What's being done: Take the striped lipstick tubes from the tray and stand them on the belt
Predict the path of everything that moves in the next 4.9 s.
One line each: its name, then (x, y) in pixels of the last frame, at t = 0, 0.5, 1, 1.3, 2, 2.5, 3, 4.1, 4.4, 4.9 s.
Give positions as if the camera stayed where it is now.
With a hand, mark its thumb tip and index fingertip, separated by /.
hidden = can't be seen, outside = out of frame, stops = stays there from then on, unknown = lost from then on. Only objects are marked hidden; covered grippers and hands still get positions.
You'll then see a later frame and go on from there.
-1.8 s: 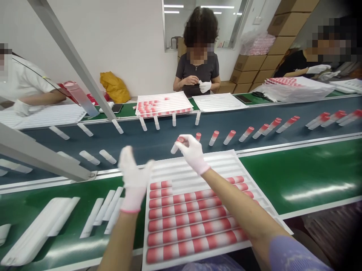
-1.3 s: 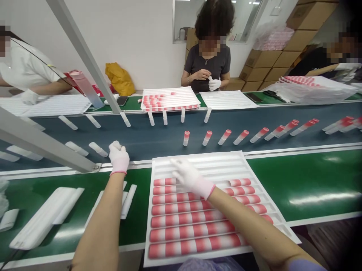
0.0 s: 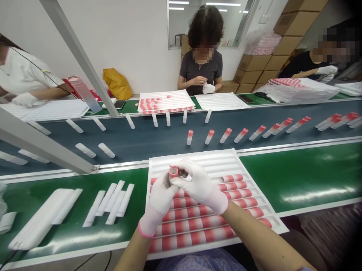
red and white lipstick tube: (174, 172) (172, 135) (210, 136) stops
red and white lipstick tube: hidden hidden hidden hidden (186, 171) (179, 185) (184, 183) (176, 139) (190, 139) (190, 139)
red and white lipstick tube: hidden hidden hidden hidden hidden hidden hidden (171, 187) (169, 187) (183, 160)
white inner tube: (106, 151) (117, 156) (130, 162) (139, 167) (176, 178) hidden hidden hidden hidden hidden
white inner tube: (86, 151) (86, 151) (86, 151) (86, 151) (86, 151) (86, 151) (86, 151) (123, 145) (128, 144) (173, 189)
left hand: (182, 179)/(180, 171) (119, 141)/(97, 137) unknown
right hand: (174, 178)/(170, 173) (173, 137)/(175, 132) (157, 185)/(153, 185) (170, 179)/(166, 179) (185, 165)/(180, 155) (177, 182)/(172, 173) (176, 184)/(179, 179) (177, 141)/(181, 135) (170, 190)/(171, 189) (186, 161)/(181, 151)

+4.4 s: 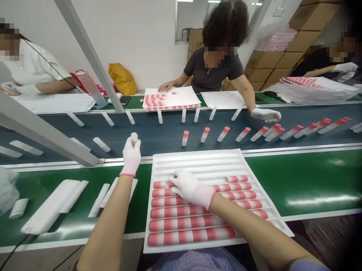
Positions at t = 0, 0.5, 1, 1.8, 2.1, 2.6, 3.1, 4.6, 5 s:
red and white lipstick tube: (173, 184) (189, 158) (183, 174) (181, 136) stops
red and white lipstick tube: hidden hidden hidden hidden hidden (183, 153) (183, 166) (181, 140) (181, 140)
white inner tube: (134, 139) (183, 180) hidden hidden hidden hidden hidden hidden hidden
white inner tube: (102, 145) (102, 145) (102, 145) (113, 139) (131, 141) (169, 171) (174, 177) hidden hidden
white inner tube: hidden hidden hidden (97, 144) (97, 144) (97, 144) (97, 144) (143, 172) (159, 172)
left hand: (140, 141)/(138, 137) (178, 175)/(184, 169) (182, 180)/(185, 173) (122, 140)/(113, 137) (137, 144)/(133, 137) (170, 173)/(176, 170) (177, 177)/(181, 173) (146, 173)/(146, 169) (164, 171)/(165, 165)
right hand: (173, 186)/(175, 185) (192, 158)/(187, 148) (180, 181)/(176, 173) (176, 145)/(179, 136) (162, 191)/(154, 192) (183, 155)/(179, 144) (177, 171)/(178, 163) (171, 198)/(175, 199) (183, 169)/(173, 157)

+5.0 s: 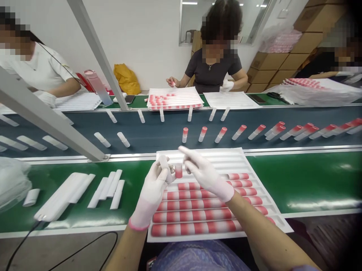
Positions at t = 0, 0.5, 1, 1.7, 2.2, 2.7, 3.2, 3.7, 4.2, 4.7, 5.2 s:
red and white lipstick tube: (179, 171) (173, 169) (169, 169) hidden hidden (186, 132) (206, 132) stops
red and white lipstick tube: hidden hidden hidden hidden hidden hidden (181, 186) (186, 169) (190, 158) (194, 159) (186, 165)
white inner tube: (164, 163) (149, 168) (159, 166) hidden hidden hidden hidden hidden hidden hidden hidden
white inner tube: hidden hidden hidden (120, 192) (120, 192) (123, 188) (125, 186) (133, 182) (182, 167) (189, 166) hidden
left hand: (168, 165)/(168, 160) (152, 170)/(151, 168) (162, 171)/(164, 167) (181, 174)/(181, 166) (179, 174)/(178, 167) (121, 185)/(117, 173) (125, 190)/(122, 186) (135, 183)/(136, 180) (183, 171)/(181, 166) (192, 171)/(186, 164) (187, 170)/(186, 164)
right hand: (185, 164)/(176, 153) (182, 185)/(167, 189) (176, 171)/(174, 172) (182, 171)/(181, 159) (176, 175)/(172, 170) (185, 131)/(185, 128) (184, 191)/(185, 192) (186, 172)/(182, 167) (190, 162)/(190, 152) (192, 164)/(189, 151) (184, 169)/(183, 166)

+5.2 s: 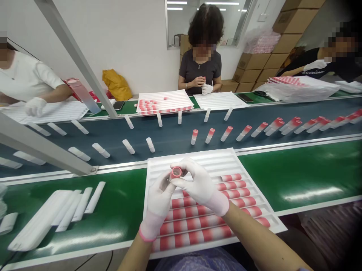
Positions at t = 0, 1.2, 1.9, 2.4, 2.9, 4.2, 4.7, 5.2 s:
red and white lipstick tube: (176, 173) (187, 142) stops
red and white lipstick tube: hidden hidden (191, 195) hidden hidden (181, 171) (176, 166) (191, 135)
white inner tube: (150, 145) (163, 155) outside outside outside hidden hidden hidden
left hand: (177, 178)/(176, 171) (164, 159)/(164, 154) (10, 255)/(22, 241) unknown
right hand: (173, 178)/(172, 175) (191, 190)/(191, 194) (197, 188)/(196, 193) unknown

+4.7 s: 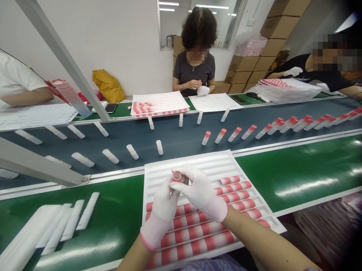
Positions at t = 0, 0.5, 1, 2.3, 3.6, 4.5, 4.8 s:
red and white lipstick tube: (177, 177) (189, 139) (221, 136) stops
red and white lipstick tube: hidden hidden (206, 198) (182, 186) (203, 141) stops
red and white lipstick tube: hidden hidden hidden hidden hidden (203, 180) (186, 188)
white inner tube: (159, 148) (163, 145) (161, 164) hidden hidden hidden hidden
white inner tube: (132, 152) (132, 152) (132, 152) (132, 152) (161, 157) (186, 184) hidden
left hand: (180, 183)/(181, 175) (168, 149)/(162, 142) (167, 167)/(167, 160) (180, 191)/(185, 182) (164, 158)/(166, 153) (184, 189)/(185, 180) (182, 190)/(182, 181)
right hand: (175, 179)/(175, 178) (189, 141)/(191, 135) (208, 197)/(206, 200) (178, 192)/(176, 183) (217, 196)/(214, 196) (194, 180)/(187, 164) (178, 194)/(176, 176)

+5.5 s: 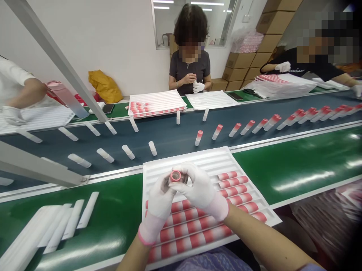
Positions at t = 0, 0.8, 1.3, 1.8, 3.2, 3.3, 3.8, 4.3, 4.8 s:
red and white lipstick tube: (175, 177) (181, 137) (202, 135) stops
red and white lipstick tube: hidden hidden hidden (208, 170) (181, 177) (179, 177) (183, 136) (190, 138) (190, 138)
white inner tube: (153, 148) (153, 148) (164, 157) (186, 180) hidden hidden hidden hidden hidden
white inner tube: (128, 152) (128, 152) (128, 152) (128, 152) (128, 152) (128, 152) (157, 145) (161, 154) (190, 180)
left hand: (179, 181)/(176, 173) (163, 150)/(151, 140) (163, 161)/(165, 159) (184, 182)/(188, 178) (178, 185)/(183, 181) (178, 186)/(183, 179) (160, 151)/(150, 142) (163, 157)/(165, 153) (187, 180)/(190, 176)
right hand: (173, 183)/(173, 177) (181, 137)/(182, 135) (224, 183)/(217, 181) (201, 168)/(200, 161) (173, 187)/(174, 181) (172, 188)/(173, 183) (183, 136)/(182, 133) (223, 185)/(220, 186) (201, 168)/(193, 157)

